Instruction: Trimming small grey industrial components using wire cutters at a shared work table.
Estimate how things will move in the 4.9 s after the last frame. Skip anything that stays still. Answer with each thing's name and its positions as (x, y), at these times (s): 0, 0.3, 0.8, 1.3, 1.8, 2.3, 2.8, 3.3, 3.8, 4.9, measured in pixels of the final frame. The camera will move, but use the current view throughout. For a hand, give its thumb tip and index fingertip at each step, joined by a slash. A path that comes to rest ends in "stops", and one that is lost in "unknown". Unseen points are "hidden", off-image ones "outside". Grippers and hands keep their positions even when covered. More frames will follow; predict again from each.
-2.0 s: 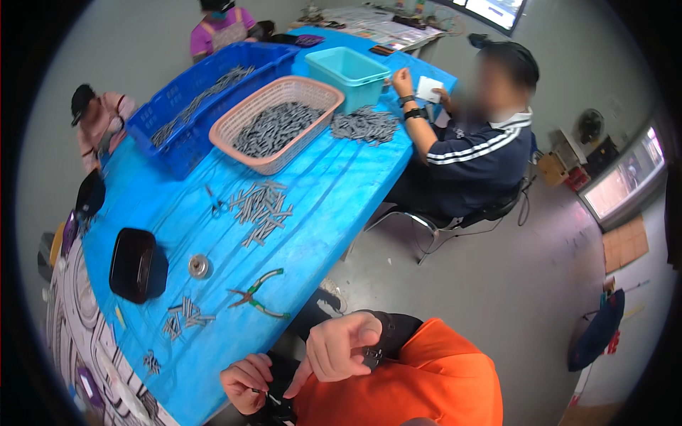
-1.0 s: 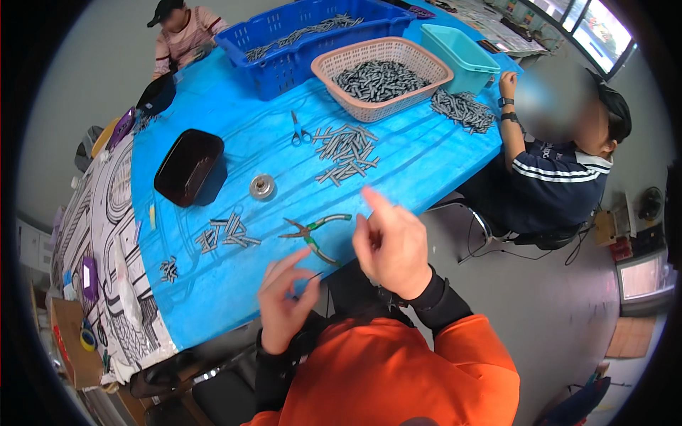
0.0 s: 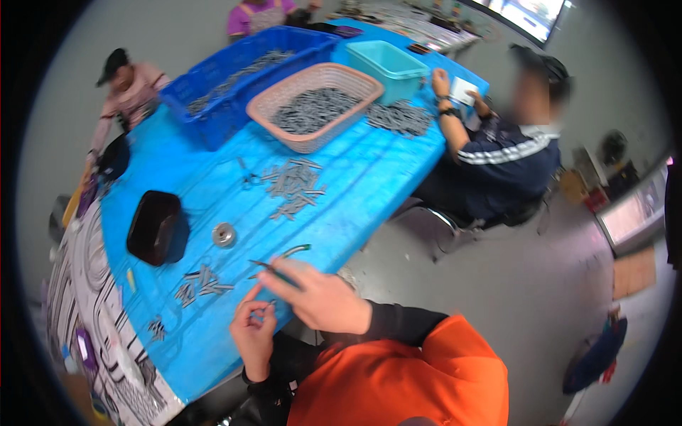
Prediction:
green-handled pliers: (276, 268) (276, 268) (276, 268) (276, 268) (276, 268) (276, 268) (284, 269) (269, 237) (272, 241) (261, 262)
small grey strip: (307, 292) (314, 281) (325, 264) (298, 292) (295, 301) (278, 305) (234, 291) (221, 237) (222, 233) (238, 255)
left hand: (270, 308)/(266, 308) (285, 299)/(279, 296) (329, 267)/(325, 265) (297, 297)/(294, 295) (290, 305)/(286, 304) (277, 312)/(274, 312) (234, 296)/(233, 297) (220, 242)/(219, 245) (220, 239)/(219, 242) (236, 260)/(235, 262)
right hand: (300, 297)/(266, 276) (318, 349)/(270, 324) (342, 264)/(336, 243) (307, 295)/(302, 288) (300, 298)/(300, 293) (286, 307)/(281, 287) (303, 276)/(296, 257) (280, 250)/(262, 246) (279, 265)/(264, 251) (275, 283)/(255, 269)

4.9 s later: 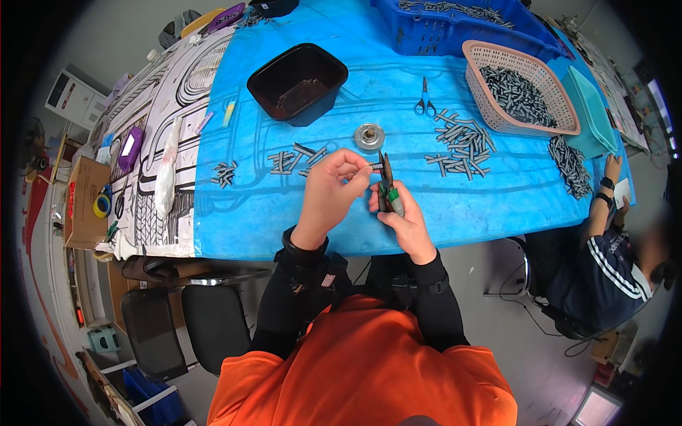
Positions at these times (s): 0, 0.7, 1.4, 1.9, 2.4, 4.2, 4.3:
small grey strip: (376, 166) (376, 166) (373, 164) (324, 176) hidden (204, 175) (204, 175)
left hand: (370, 169)/(367, 170) (368, 169)/(366, 168) (364, 167)/(363, 168) (321, 182)/(319, 176) (259, 174)/(247, 161) (373, 203)/(372, 201) (372, 206)/(370, 202)

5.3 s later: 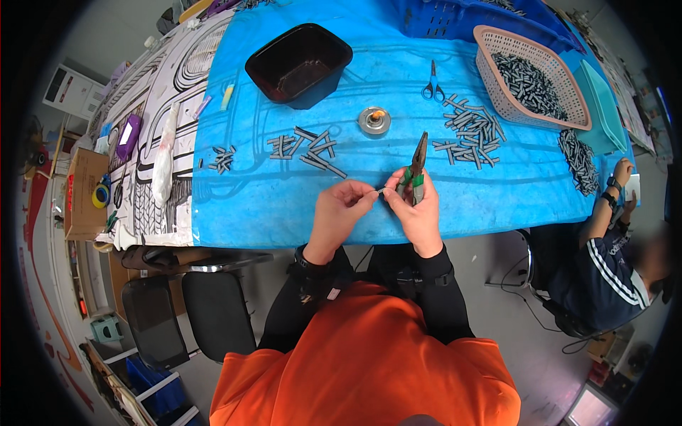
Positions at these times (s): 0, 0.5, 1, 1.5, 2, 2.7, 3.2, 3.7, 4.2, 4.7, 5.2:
green-handled pliers: (415, 174) (415, 169) (410, 170) (408, 170) (386, 179) (386, 183) (410, 173) (406, 173) (405, 174) (407, 174) (410, 173)
small grey strip: (380, 192) (362, 142) (366, 119) (368, 119) (370, 151) (369, 159) (238, 151) hidden hidden hidden hidden
small grey strip: (331, 167) (331, 167) (331, 167) (331, 167) (331, 167) (331, 167) (331, 167) (331, 167) (347, 159) (377, 194) (380, 194)
left hand: (374, 195)/(372, 194) (356, 146)/(351, 145) (361, 122)/(357, 123) (362, 122)/(360, 123) (360, 154)/(360, 154) (362, 162)/(361, 161) (238, 157)/(233, 155) (314, 177)/(314, 158) (346, 166)/(344, 162) (372, 200)/(369, 195) (375, 199)/(373, 194)
right hand: (386, 191)/(396, 176) (390, 186)/(397, 170) (390, 186)/(393, 170) (389, 189)/(392, 171) (379, 202)/(374, 179) (385, 208)/(380, 196) (402, 202)/(391, 173) (397, 199)/(386, 171) (394, 197)/(386, 173) (385, 191)/(388, 176) (386, 190)/(391, 175)

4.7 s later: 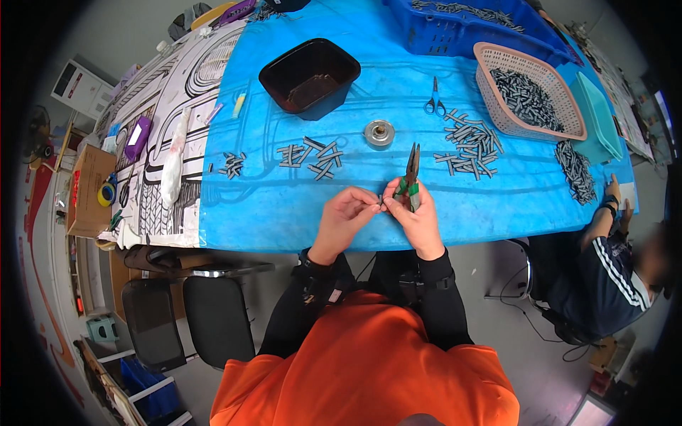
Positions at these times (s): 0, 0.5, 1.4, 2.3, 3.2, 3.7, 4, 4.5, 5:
green-handled pliers: (409, 184) (412, 183) (419, 181) (427, 180) (395, 162) (389, 164) (388, 165) (383, 166) (382, 167)
small grey strip: (380, 201) (383, 202) (387, 199) (391, 197) (378, 180) (372, 184) (369, 185) stops
left hand: (375, 209)/(373, 204) (378, 207)/(376, 202) (382, 204)/(383, 201) (385, 202)/(385, 200) (362, 180)/(360, 184) (358, 184)/(356, 188) (358, 185)/(357, 187) stops
right hand: (387, 200)/(391, 185) (388, 199)/(393, 185) (390, 198)/(398, 183) (397, 194)/(407, 181) (383, 175)/(388, 166) (374, 180)/(381, 169) (373, 180)/(380, 169) (371, 179)/(374, 172) (369, 182)/(374, 171)

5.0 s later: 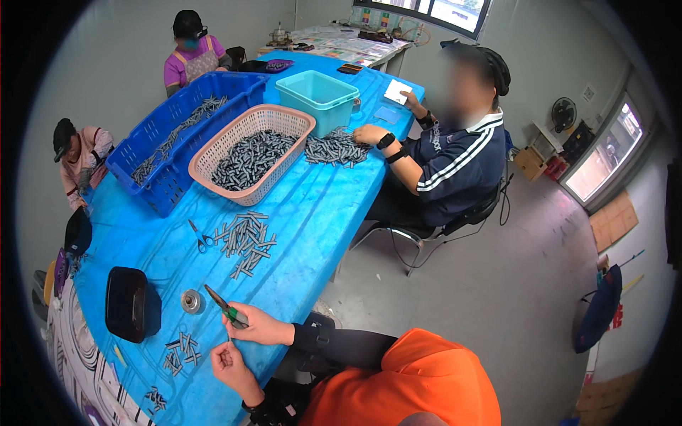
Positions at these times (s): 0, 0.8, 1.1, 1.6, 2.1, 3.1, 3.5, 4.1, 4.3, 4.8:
green-handled pliers: (229, 311) (226, 314) (227, 313) (226, 314) (227, 313) (244, 330) stops
small grey strip: (230, 339) (228, 341) (229, 340) (228, 340) (228, 340) (205, 370) (203, 369) stops
left hand: (229, 343)/(228, 345) (227, 347)/(228, 348) (227, 345)/(228, 348) (226, 346)/(228, 348) (226, 346)/(228, 348) (206, 376)/(207, 376) stops
right hand: (229, 333)/(224, 323) (229, 333)/(221, 326) (230, 333)/(221, 325) (231, 333)/(222, 324) (231, 333)/(222, 324) (251, 341)/(238, 319) outside unknown

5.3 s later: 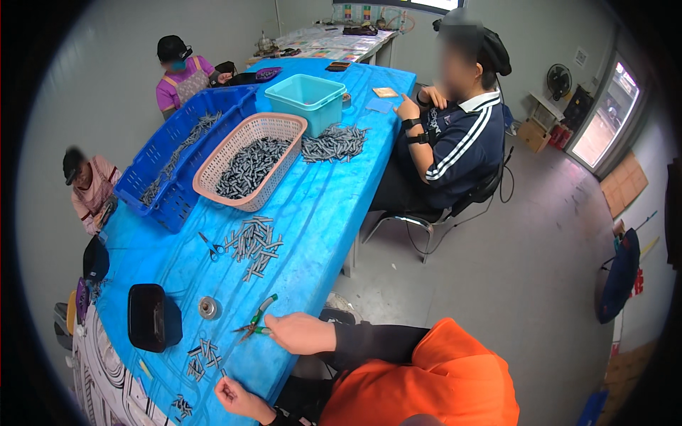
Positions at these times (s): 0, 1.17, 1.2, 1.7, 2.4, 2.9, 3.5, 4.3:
green-handled pliers: (255, 326) (264, 321) (265, 321) (267, 325) (309, 265) (271, 310) (266, 312) (267, 276)
small grey strip: (224, 373) (224, 373) (224, 373) (224, 370) (244, 356) (263, 347) (272, 341) (231, 326)
left hand: (224, 379)/(226, 378) (224, 378)/(226, 377) (224, 378)/(225, 378) (224, 376)/(225, 376) (242, 370)/(241, 371) (265, 353)/(258, 353) (271, 344)/(268, 348) (231, 334)/(234, 335)
right hand: (274, 339)/(278, 330) (274, 326)/(280, 326) (275, 327)/(281, 326) (278, 331)/(266, 319) (305, 298)/(280, 255) (289, 337)/(252, 318) (283, 335)/(253, 325) (284, 301)/(260, 291)

